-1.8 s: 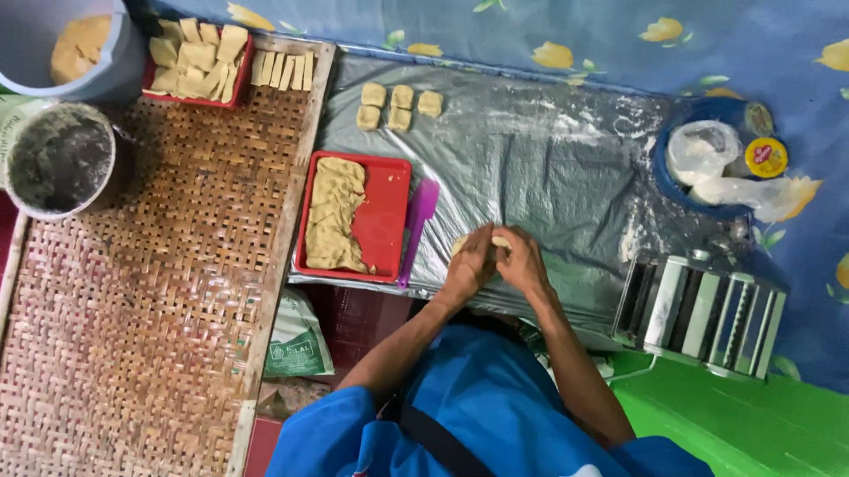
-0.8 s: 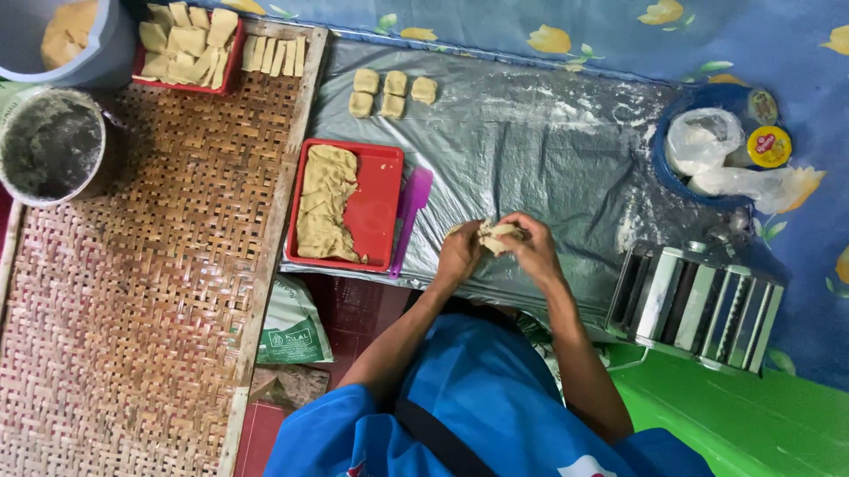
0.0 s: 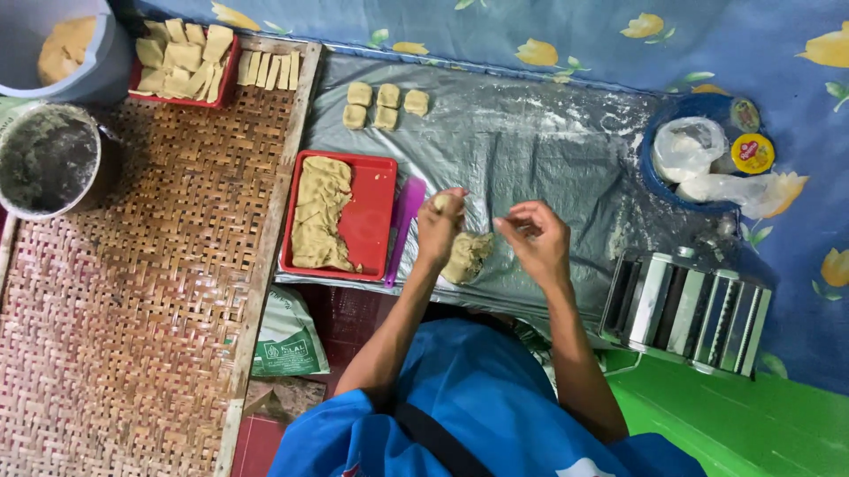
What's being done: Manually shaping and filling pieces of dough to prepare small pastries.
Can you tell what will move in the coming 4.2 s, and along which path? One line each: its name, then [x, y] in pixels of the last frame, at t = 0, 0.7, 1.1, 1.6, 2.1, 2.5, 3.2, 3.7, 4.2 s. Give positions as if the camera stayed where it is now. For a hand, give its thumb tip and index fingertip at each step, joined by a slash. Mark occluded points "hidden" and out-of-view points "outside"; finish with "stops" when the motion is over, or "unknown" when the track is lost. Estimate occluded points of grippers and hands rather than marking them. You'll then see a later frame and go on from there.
small dough piece: [444, 203] [454, 213] [468, 222] [488, 234] [500, 222] [500, 227] [490, 230] [498, 221] [507, 235]
left hand: [462, 190]/[466, 201] [467, 196]/[466, 177] [440, 182]/[452, 224] [493, 211]/[497, 205] [497, 217]/[500, 217] [505, 220]/[502, 223] [503, 223]/[498, 220] [521, 228]/[513, 210] [521, 234]/[518, 226]
right hand: [496, 223]/[511, 212] [495, 226]/[499, 219] [487, 232]/[491, 220] [478, 243]/[480, 213] [485, 238]/[491, 208] [486, 248]/[490, 208] [489, 256]/[484, 208] [499, 232]/[507, 212] [490, 251]/[492, 219]

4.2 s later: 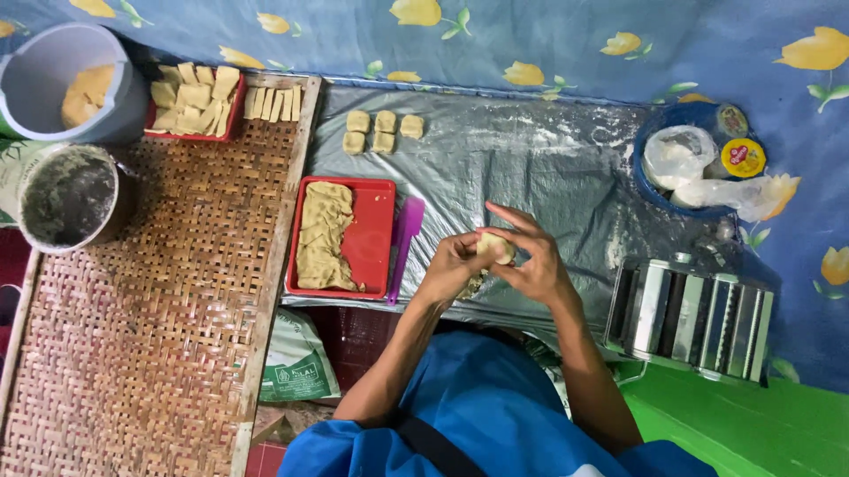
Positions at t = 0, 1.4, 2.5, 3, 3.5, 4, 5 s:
small dough piece: [495, 249] [471, 252] [464, 247] [470, 249] [470, 251] [459, 240] [468, 217]
left hand: [509, 247]/[506, 240] [488, 250]/[482, 250] [480, 244]/[474, 246] [491, 247]/[485, 246] [486, 248]/[483, 245] [473, 240]/[467, 230] [467, 209]/[472, 199]
right hand: [478, 264]/[480, 233] [487, 265]/[488, 259] [494, 250]/[492, 239] [483, 256]/[486, 243] [477, 255]/[488, 250] [471, 265]/[477, 255] [486, 218]/[483, 205]

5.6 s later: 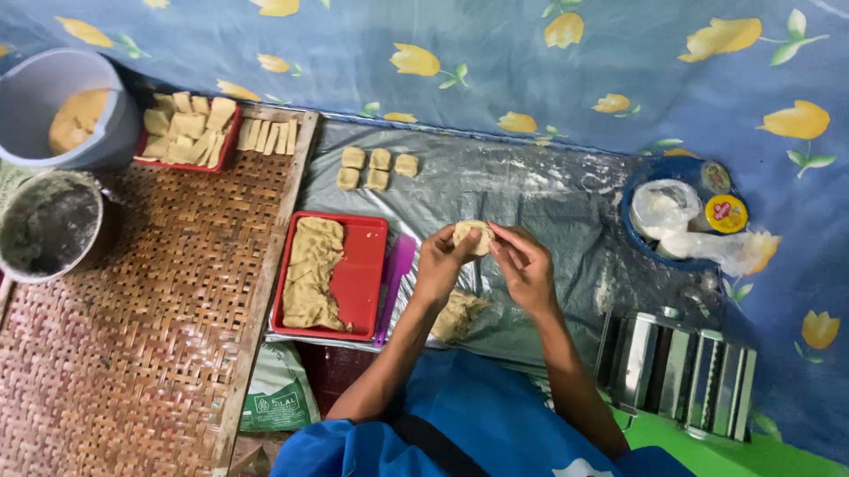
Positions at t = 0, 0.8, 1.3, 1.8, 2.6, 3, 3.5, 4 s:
small dough piece: [474, 237] [494, 222] [503, 225] [502, 224] [517, 229] [516, 236] [511, 239] [485, 238]
left hand: [481, 230]/[480, 225] [515, 220]/[506, 211] [525, 226]/[515, 216] [523, 222]/[514, 217] [501, 228]/[518, 229] [519, 235]/[521, 225] [521, 239]/[516, 230] [508, 242]/[497, 237]
right hand: [489, 245]/[489, 226] [503, 244]/[512, 206] [507, 244]/[519, 205] [508, 240]/[518, 204] [504, 243]/[525, 203] [499, 253]/[517, 207] [499, 249]/[510, 214] [482, 255]/[477, 227]

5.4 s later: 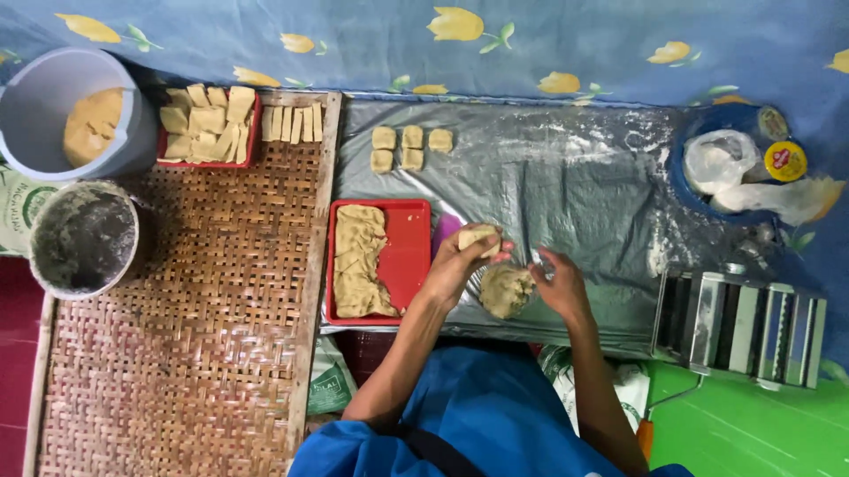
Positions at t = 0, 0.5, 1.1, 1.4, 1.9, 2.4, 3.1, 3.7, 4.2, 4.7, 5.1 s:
small dough piece: [479, 240] [475, 237] [489, 232] [500, 233] [490, 229] [500, 236] [504, 241] [513, 247] [542, 241] [531, 226] [542, 217]
left hand: [497, 237]/[498, 228] [487, 227]/[491, 226] [503, 225]/[506, 223] [510, 223]/[515, 221] [504, 219]/[512, 219] [510, 229]/[515, 228] [519, 228]/[527, 226] [534, 236]/[529, 244] [569, 237]/[560, 234] [539, 221]/[533, 224] [541, 204]/[535, 212]
right hand: [530, 267]/[539, 250] [537, 275]/[536, 268] [544, 255]/[537, 244] [522, 237]/[525, 228] [512, 233]/[502, 219] [507, 235]/[502, 214] [516, 234]/[505, 218] [504, 270]/[514, 225] [522, 258]/[525, 215] [522, 233]/[517, 209] [529, 248]/[532, 195]

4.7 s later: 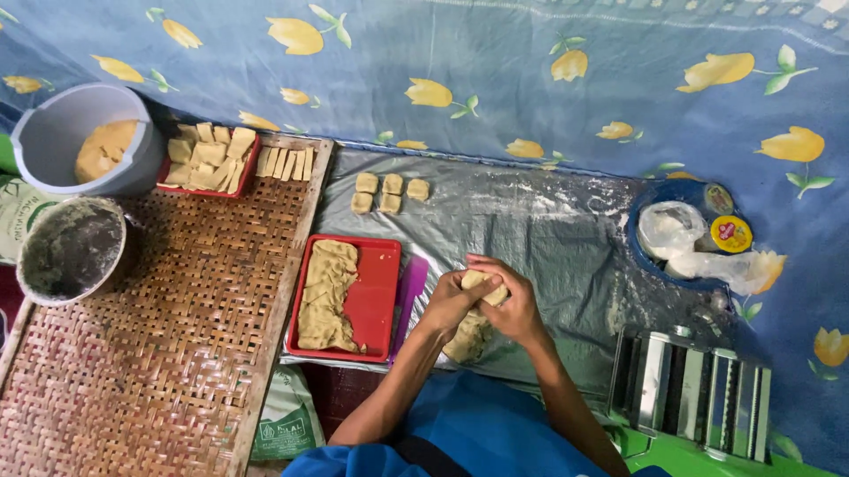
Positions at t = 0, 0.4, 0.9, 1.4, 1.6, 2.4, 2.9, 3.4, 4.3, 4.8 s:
left hand: [495, 282]/[491, 285] [492, 267]/[489, 274] [509, 286]/[502, 283] [505, 284]/[496, 284] [499, 284]/[492, 284] [497, 265]/[495, 267] [502, 269]/[493, 263] [502, 267]/[495, 274] [491, 296]/[487, 289] [493, 281]/[490, 276]
right hand: [471, 292]/[467, 269] [475, 307]/[480, 258] [476, 306]/[483, 264] [468, 306]/[469, 266] [465, 303]/[468, 266] [466, 288]/[470, 257] [471, 286]/[475, 246] [479, 272]/[483, 252] [455, 318]/[463, 264] [459, 293]/[468, 262]

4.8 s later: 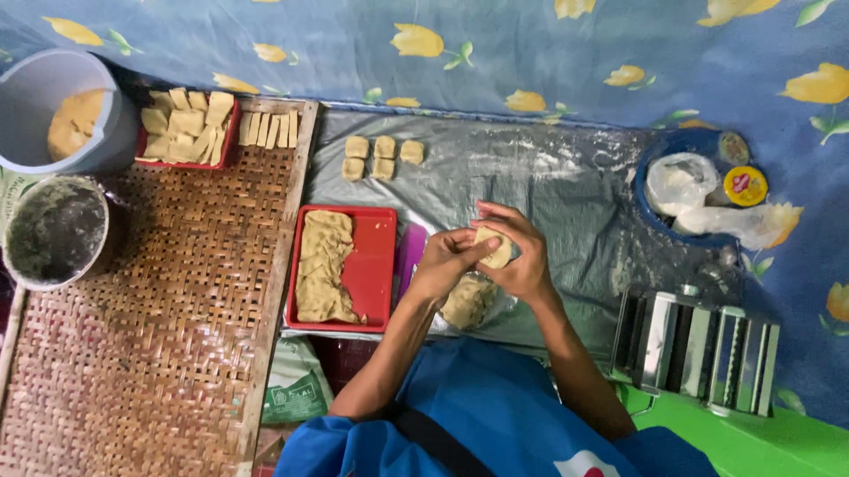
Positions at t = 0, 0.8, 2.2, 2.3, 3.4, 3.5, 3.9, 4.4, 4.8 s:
large dough lump: [468, 301] [468, 301] [468, 301] [468, 301] [474, 294] [477, 294] [478, 288] stops
small dough piece: [494, 246] [486, 246] [409, 176] [402, 172] stops
left hand: [499, 242]/[496, 237] [495, 246]/[494, 239] [398, 249]/[399, 236] [401, 250]/[403, 239] [462, 305]/[461, 268] [469, 315]/[469, 270] [465, 298]/[464, 270] [457, 287]/[458, 277] [473, 293]/[470, 276]
right hand: [463, 256]/[472, 223] [457, 249]/[466, 227] [412, 188]/[419, 170] [407, 184]/[408, 167] [461, 292]/[481, 270] [465, 296]/[484, 276] [468, 293]/[476, 278] [482, 287]/[478, 271] [484, 291]/[480, 279]

